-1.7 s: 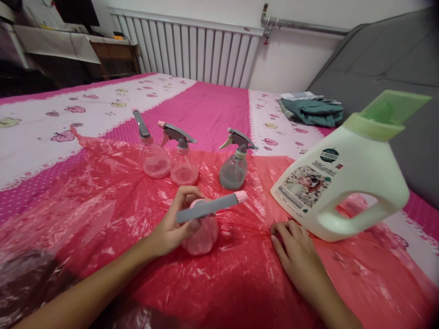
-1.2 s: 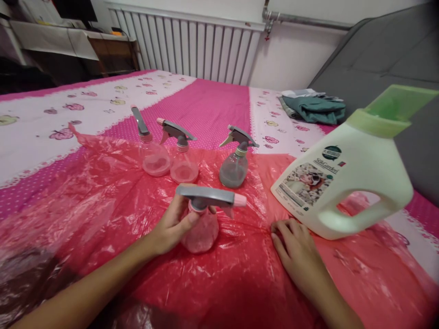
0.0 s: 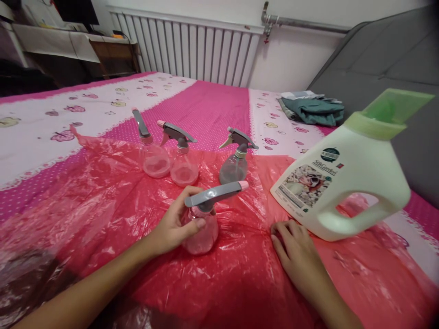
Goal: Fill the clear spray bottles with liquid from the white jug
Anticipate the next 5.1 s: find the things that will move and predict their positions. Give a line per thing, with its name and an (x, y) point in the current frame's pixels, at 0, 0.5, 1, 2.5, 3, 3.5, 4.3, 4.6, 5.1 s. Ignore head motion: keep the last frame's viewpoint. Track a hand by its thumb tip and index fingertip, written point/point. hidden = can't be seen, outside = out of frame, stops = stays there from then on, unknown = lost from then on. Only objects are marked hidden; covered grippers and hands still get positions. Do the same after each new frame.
grey and pink trigger spray head: (211, 196) (200, 191) (192, 192) (209, 199) (208, 210) (205, 204) (207, 199) stops
left hand: (204, 223)/(209, 201) (191, 216)/(206, 201) (183, 209)/(211, 197) (184, 201)/(209, 208) (189, 216)/(202, 195) (190, 219)/(202, 191) unknown

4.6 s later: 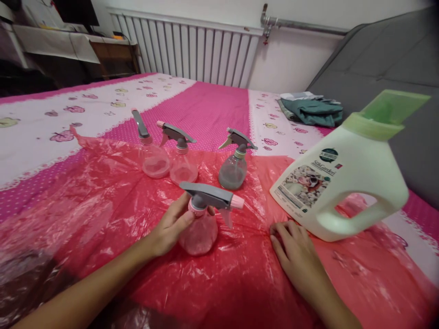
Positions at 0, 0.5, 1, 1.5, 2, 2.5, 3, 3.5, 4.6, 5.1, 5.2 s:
grey and pink trigger spray head: (207, 197) (209, 200) (209, 197) (205, 194) (196, 199) (200, 190) (208, 200) (204, 206) (206, 200) (200, 198) (203, 198)
left hand: (193, 212)/(208, 201) (191, 213)/(208, 207) (191, 211)/(209, 201) (184, 205)/(202, 193) (187, 209)/(214, 196) (185, 206)/(209, 205) (186, 208)/(208, 207) (183, 206)/(205, 206) (198, 217)/(200, 196) (191, 215)/(208, 194) (197, 216)/(206, 190)

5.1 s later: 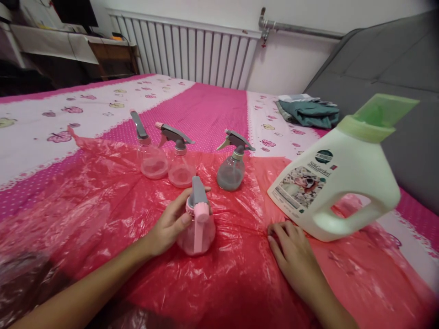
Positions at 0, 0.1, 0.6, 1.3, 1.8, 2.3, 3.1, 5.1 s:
grey and pink trigger spray head: (199, 198) (201, 198) (200, 190) (210, 203) (205, 209) (192, 198) (201, 196) (197, 199)
left hand: (189, 215)/(207, 194) (195, 216)/(204, 191) (184, 207)/(199, 188) (190, 213)/(203, 197) (200, 226)/(201, 203) (182, 200)/(207, 191) (183, 207)/(205, 201) (186, 208)/(198, 193)

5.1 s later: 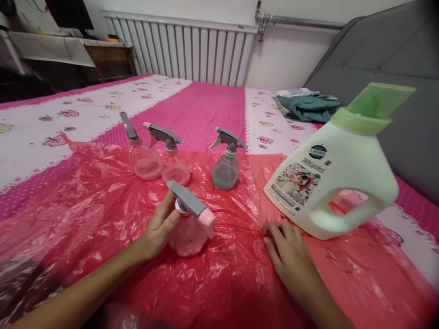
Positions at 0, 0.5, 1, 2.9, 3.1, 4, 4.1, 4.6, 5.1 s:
grey and pink trigger spray head: (188, 201) (194, 198) (182, 200) (183, 204) (176, 200) (185, 189) (189, 189) (198, 197) (199, 195)
left hand: (175, 210)/(190, 194) (184, 211)/(194, 199) (174, 211)/(183, 195) (170, 214)/(185, 196) (169, 209)/(190, 203) (179, 212)/(193, 201) (182, 213)/(190, 198) (174, 211)/(195, 206) (180, 215)/(193, 205)

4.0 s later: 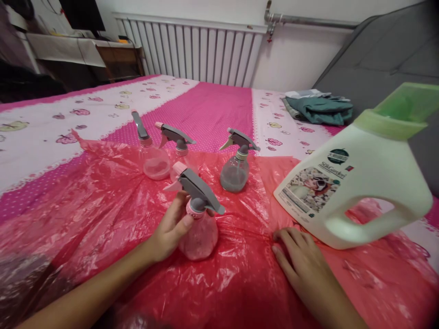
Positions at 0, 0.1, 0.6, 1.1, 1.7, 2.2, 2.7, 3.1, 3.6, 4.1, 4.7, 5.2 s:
grey and pink trigger spray head: (198, 190) (201, 190) (210, 199) (211, 197) (202, 195) (202, 197) (201, 193) stops
right hand: (276, 244)/(271, 241) (276, 244)/(271, 241) (275, 245)/(272, 243) (274, 244)/(272, 243) (274, 243)/(271, 243) (275, 244)/(271, 242) (274, 241)/(271, 231) (275, 242)/(265, 227) (285, 231)/(283, 234) (307, 222)/(282, 224) (319, 221)/(274, 217) (319, 222)/(279, 209)

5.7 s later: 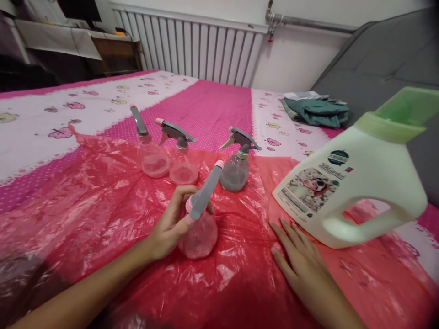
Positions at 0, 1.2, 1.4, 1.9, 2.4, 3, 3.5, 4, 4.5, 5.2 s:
grey and pink trigger spray head: (204, 193) (203, 190) (206, 192) (205, 190) (208, 189) (195, 193) (198, 190) (201, 190) (205, 201) (208, 197)
left hand: (193, 215)/(203, 197) (189, 207)/(204, 200) (187, 203)/(203, 202) (190, 205)/(205, 198) (192, 208)/(204, 194) (187, 202)/(210, 194) (184, 202)/(203, 202) (182, 202)/(207, 198) (186, 208)/(209, 193) (195, 213)/(207, 199)

